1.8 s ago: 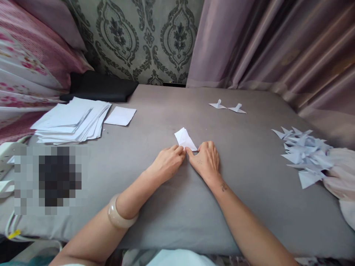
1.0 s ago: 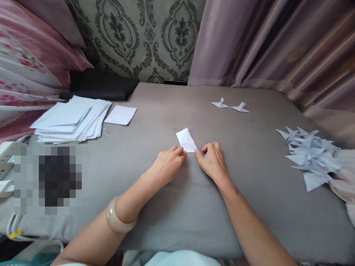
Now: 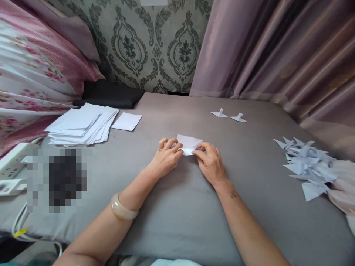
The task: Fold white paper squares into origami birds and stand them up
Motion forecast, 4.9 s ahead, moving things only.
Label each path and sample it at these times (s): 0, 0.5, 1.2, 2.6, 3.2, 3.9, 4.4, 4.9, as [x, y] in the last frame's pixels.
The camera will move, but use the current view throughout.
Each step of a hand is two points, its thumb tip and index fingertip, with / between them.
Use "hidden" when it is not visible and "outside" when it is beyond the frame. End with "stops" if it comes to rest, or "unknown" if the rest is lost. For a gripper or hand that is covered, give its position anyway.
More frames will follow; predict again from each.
left hand: [178, 153]/[181, 156] [187, 155]/[186, 157] [190, 152]/[188, 153] [186, 149]/[184, 142] [186, 161]/[192, 159] [186, 162]/[196, 159] [184, 156]/[188, 157] [188, 158]/[186, 159]
right hand: [199, 154]/[192, 154] [199, 160]/[197, 161] [201, 158]/[201, 161] [199, 165]/[190, 159] [209, 166]/[200, 167] [204, 156]/[201, 152] [197, 155]/[192, 155] [199, 157]/[196, 159]

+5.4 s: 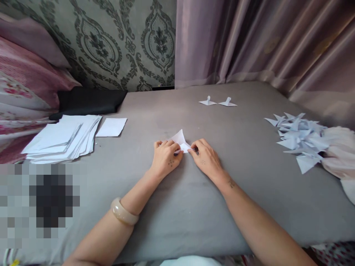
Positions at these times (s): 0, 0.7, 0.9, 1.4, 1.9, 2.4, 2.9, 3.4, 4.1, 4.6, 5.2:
left hand: [181, 151]/[179, 153] [179, 153]/[174, 156] [180, 152]/[174, 154] [173, 150]/[177, 146] [180, 152]/[180, 152] [178, 155]/[183, 154] [178, 157]/[185, 156] [176, 158]/[188, 154] [177, 152]/[183, 147] [180, 158]/[178, 160] [182, 151]/[179, 156]
right hand: [192, 150]/[192, 150] [191, 155]/[183, 156] [191, 157]/[181, 154] [191, 158]/[181, 155] [186, 149]/[185, 154] [188, 150]/[187, 152] [193, 149]/[193, 153] [198, 150]/[198, 153] [192, 147]/[189, 148] [191, 155]/[189, 156] [192, 152]/[192, 154]

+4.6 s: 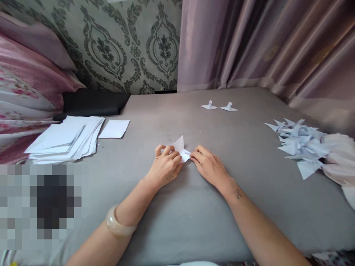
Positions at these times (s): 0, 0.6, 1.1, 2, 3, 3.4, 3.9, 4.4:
left hand: [182, 161]/[180, 163] [184, 154]/[181, 159] [184, 159]/[179, 158] [181, 157]/[177, 149] [183, 163]/[186, 162] [189, 166]/[192, 160] [192, 167]/[195, 159] [174, 154]/[183, 148]
right hand: [193, 158]/[191, 159] [193, 156]/[194, 157] [192, 160]/[184, 159] [191, 162]/[182, 163] [208, 162]/[199, 164] [207, 162]/[199, 164] [204, 156]/[200, 154] [190, 156]/[189, 154]

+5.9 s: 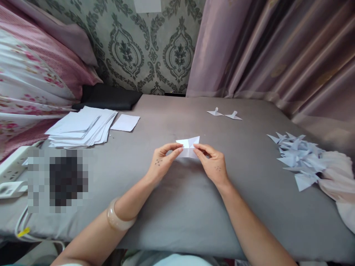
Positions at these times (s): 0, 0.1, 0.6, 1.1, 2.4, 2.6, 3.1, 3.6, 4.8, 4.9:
folded white origami paper: [188, 147] [189, 147] [188, 148] [188, 150] [187, 161] [187, 161] [187, 162] [184, 158] [188, 159] [188, 156]
left hand: [183, 149]/[183, 146] [183, 150]/[183, 147] [185, 152]/[184, 149] [183, 151]/[184, 151] [187, 158]/[186, 160] [187, 159]/[186, 161] [187, 158]/[186, 159] [184, 152]/[182, 153] [187, 155]/[184, 150] [189, 157]/[183, 146]
right hand: [196, 149]/[193, 146] [196, 150]/[194, 145] [195, 151]/[193, 147] [195, 151]/[193, 150] [192, 160]/[191, 160] [192, 160]/[191, 161] [191, 159]/[189, 160] [187, 160]/[188, 158] [189, 154]/[189, 154] [192, 153]/[192, 151]

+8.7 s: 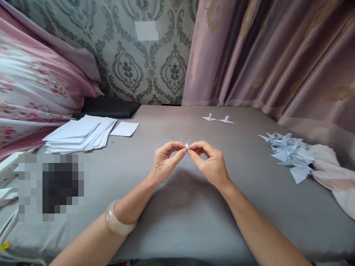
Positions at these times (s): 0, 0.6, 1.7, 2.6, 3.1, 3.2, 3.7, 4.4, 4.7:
folded white origami paper: [187, 147] [187, 149] [187, 152] [189, 158] [186, 160] [189, 163] [182, 152] [186, 149] [187, 151]
left hand: [187, 151]/[186, 149] [187, 152]/[187, 151] [187, 154]/[186, 154] [194, 160]/[191, 159] [192, 158]/[188, 160] [193, 160]/[189, 164] [185, 151]/[182, 154] [188, 153]/[185, 154] [191, 150]/[189, 150]
right hand: [190, 151]/[190, 151] [191, 153]/[190, 153] [190, 155]/[191, 157] [193, 150]/[195, 144] [189, 149]/[188, 151] [188, 150]/[189, 154] [184, 153]/[184, 156] [187, 152]/[186, 152] [188, 154]/[188, 155]

